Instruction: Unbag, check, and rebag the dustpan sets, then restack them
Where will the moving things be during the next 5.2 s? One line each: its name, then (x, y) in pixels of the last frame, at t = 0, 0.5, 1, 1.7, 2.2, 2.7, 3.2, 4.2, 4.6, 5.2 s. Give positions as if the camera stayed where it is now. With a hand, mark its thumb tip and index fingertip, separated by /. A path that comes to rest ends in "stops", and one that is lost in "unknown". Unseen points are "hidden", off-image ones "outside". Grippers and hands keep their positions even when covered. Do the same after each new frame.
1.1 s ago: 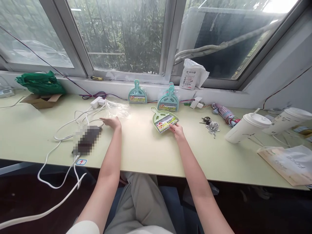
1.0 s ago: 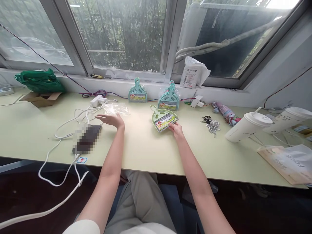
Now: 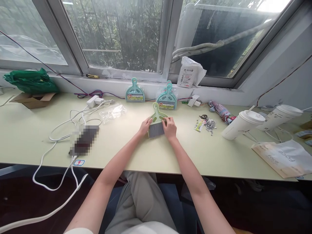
green dustpan: (157, 122) (158, 121) (146, 126) (149, 128) (166, 133) (167, 135) (164, 132) (166, 129) (166, 125) (149, 116)
green brush with grey bristles: (156, 124) (159, 124) (175, 130) (181, 135) (168, 131) (166, 137) (164, 133) (166, 130) (166, 127) (150, 118)
yellow printed label card: (199, 125) (199, 125) (199, 125) (199, 125) (199, 125) (199, 125) (199, 125) (199, 125) (199, 125) (176, 120)
left hand: (151, 118)/(154, 116) (152, 118)/(155, 116) (137, 118)/(136, 118) (139, 120)/(139, 123) (153, 130)/(156, 129) (151, 128)/(156, 122) (149, 126)/(154, 125) (153, 129)/(157, 129) (157, 123)/(155, 117) (145, 116)/(144, 115)
right hand: (165, 120)/(164, 119) (167, 118)/(165, 121) (179, 123)/(180, 124) (177, 127)/(180, 127) (162, 126)/(162, 125) (160, 131)/(162, 130) (158, 129)/(159, 128) (161, 130)/(161, 128) (162, 121)/(163, 121) (182, 126)/(178, 122)

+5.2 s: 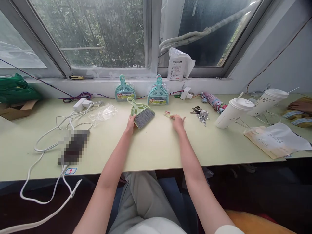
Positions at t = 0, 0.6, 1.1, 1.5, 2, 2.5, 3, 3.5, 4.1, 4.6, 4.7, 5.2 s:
green dustpan: (141, 114) (142, 115) (147, 118) (146, 116) (148, 116) (152, 115) (157, 112) (156, 114) (149, 123) (148, 123) (147, 122) (149, 116)
green brush with grey bristles: (142, 116) (143, 117) (148, 119) (147, 116) (149, 116) (152, 115) (157, 113) (156, 115) (149, 123) (148, 123) (147, 122) (149, 116)
yellow printed label card: (169, 115) (162, 119) (155, 114) (150, 119) (150, 118) (154, 117) (159, 116) (158, 116) (153, 123) (152, 122) (150, 121) (151, 118)
clear plastic bag: (103, 114) (103, 114) (103, 114) (103, 114) (103, 114) (103, 114) (119, 118) (131, 116) (122, 116) (126, 114) (130, 112) (140, 108)
left hand: (136, 114)/(136, 114) (138, 116)/(138, 115) (143, 116)/(143, 115) (143, 119)/(142, 116) (145, 121)/(143, 116) (132, 116)/(130, 111) (130, 122)/(130, 120) (130, 119)/(133, 114) (131, 123)/(134, 118) (132, 122)/(137, 115) (134, 121)/(138, 115) (142, 119)/(146, 115)
right hand: (176, 120)/(171, 117) (160, 122)/(159, 120) (156, 116)/(157, 111) (148, 123)/(145, 119) (154, 118)/(156, 115) (156, 118)/(159, 115) (161, 117)/(164, 114) (160, 117)/(163, 114) (156, 122)/(157, 118) (154, 122)/(155, 119) (152, 121)/(154, 118) (153, 118)/(154, 117)

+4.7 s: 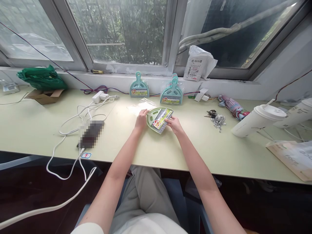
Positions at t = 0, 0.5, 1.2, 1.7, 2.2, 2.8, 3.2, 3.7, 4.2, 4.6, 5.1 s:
green dustpan: (159, 120) (161, 113) (163, 108) (166, 106) (161, 109) (163, 108) (167, 106) (166, 106) (155, 108) (157, 112) (161, 114)
green brush with grey bristles: (159, 120) (161, 114) (164, 108) (166, 107) (161, 110) (163, 109) (167, 106) (166, 107) (155, 108) (157, 112) (161, 114)
yellow printed label card: (162, 119) (164, 116) (166, 112) (169, 111) (164, 113) (166, 111) (169, 110) (168, 111) (157, 110) (158, 116) (161, 119)
clear plastic bag: (143, 107) (154, 105) (157, 103) (162, 102) (158, 105) (162, 106) (166, 104) (166, 106) (155, 108) (156, 112) (161, 114)
left hand: (145, 117)/(151, 111) (154, 116)/(159, 112) (158, 113)/(161, 111) (163, 118)/(164, 114) (153, 109)/(158, 106) (160, 114)/(159, 110) (163, 116)/(162, 111) (163, 117)/(161, 113) (151, 115)/(150, 111) (152, 117)/(153, 115) (156, 120)/(155, 115)
right hand: (164, 119)/(166, 116) (165, 117)/(166, 115) (168, 114)/(171, 111) (171, 113)/(175, 109) (167, 114)/(169, 112) (168, 114)/(170, 111) (171, 113)/(173, 111) (169, 114)/(171, 113) (174, 116)/(173, 109) (169, 116)/(167, 116) (169, 118)/(170, 113)

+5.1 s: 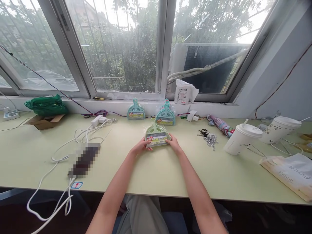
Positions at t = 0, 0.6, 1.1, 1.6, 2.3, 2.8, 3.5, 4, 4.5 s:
green dustpan: (157, 135) (159, 129) (164, 127) (164, 117) stops
green brush with grey bristles: (157, 135) (159, 130) (164, 127) (164, 118) stops
yellow printed label card: (157, 140) (159, 135) (163, 132) (164, 123) stops
clear plastic bag: (157, 135) (159, 129) (164, 127) (164, 117) stops
left hand: (152, 141)/(152, 136) (150, 136)/(150, 131) (154, 134)/(154, 132) (156, 123)/(154, 117) (157, 123)/(154, 118) (149, 133)/(150, 129) (145, 143)/(148, 140) (127, 125)/(129, 123) (129, 117)/(126, 116)
right hand: (165, 139)/(166, 133) (167, 137)/(170, 134) (172, 133)/(173, 131) (172, 123)/(175, 117) (171, 123)/(173, 115) (162, 135)/(160, 129) (156, 146)/(155, 141) (156, 145)/(154, 141) (155, 142)/(153, 138)

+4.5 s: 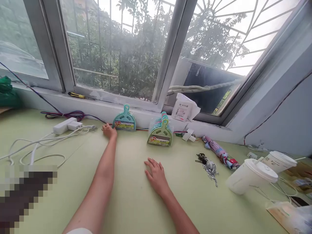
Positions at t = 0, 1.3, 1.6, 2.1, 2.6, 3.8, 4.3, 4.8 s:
turquoise dustpan: (125, 120) (117, 146) (144, 157) (151, 156) (149, 169) (145, 166) (141, 166) (152, 168)
turquoise brush with blue bristles: (125, 121) (118, 146) (145, 158) (152, 157) (149, 169) (146, 167) (142, 168) (153, 171)
yellow printed label card: (124, 125) (123, 150) (147, 169) (156, 169) (158, 177) (151, 178) (212, 188) (215, 189)
clear plastic bag: (125, 120) (117, 145) (144, 158) (152, 158) (146, 165) (64, 162) stops
left hand: (115, 127)/(111, 125) (120, 158)/(117, 155) (142, 171)/(134, 162) (149, 181)/(146, 167) (128, 158)/(130, 165) unknown
right hand: (147, 171)/(144, 163) (149, 174)/(149, 159) (151, 177)/(146, 172) (159, 166)/(161, 164) (161, 171)/(163, 164) (156, 168)/(158, 168) (202, 166)/(199, 172) (154, 170)/(153, 166)

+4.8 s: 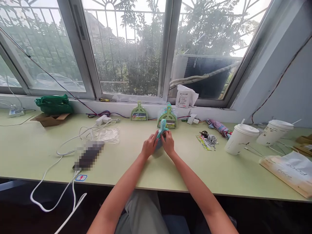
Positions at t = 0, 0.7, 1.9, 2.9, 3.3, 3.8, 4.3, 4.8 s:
turquoise dustpan: (160, 135) (150, 137) (166, 145) (166, 147) (165, 141) (150, 134) (144, 134) (146, 133)
turquoise brush with blue bristles: (161, 136) (170, 143) (167, 147) (166, 148) (165, 143) (151, 136) (146, 135) (147, 135)
yellow printed label card: (203, 142) (203, 142) (203, 142) (203, 142) (203, 142) (175, 136) (162, 140) (161, 141)
left hand: (158, 139)/(157, 131) (142, 135)/(142, 134) (157, 143)/(157, 144) (153, 144)/(158, 144) (162, 140)/(157, 134) (147, 132)/(146, 132) (142, 134)/(139, 130) (143, 134)/(141, 131)
right hand: (161, 134)/(161, 134) (170, 135)/(172, 137) (163, 142)/(164, 142) (160, 144)/(161, 144) (165, 134)/(166, 134) (180, 139)/(179, 137) (164, 142)/(161, 138) (163, 142)/(162, 139)

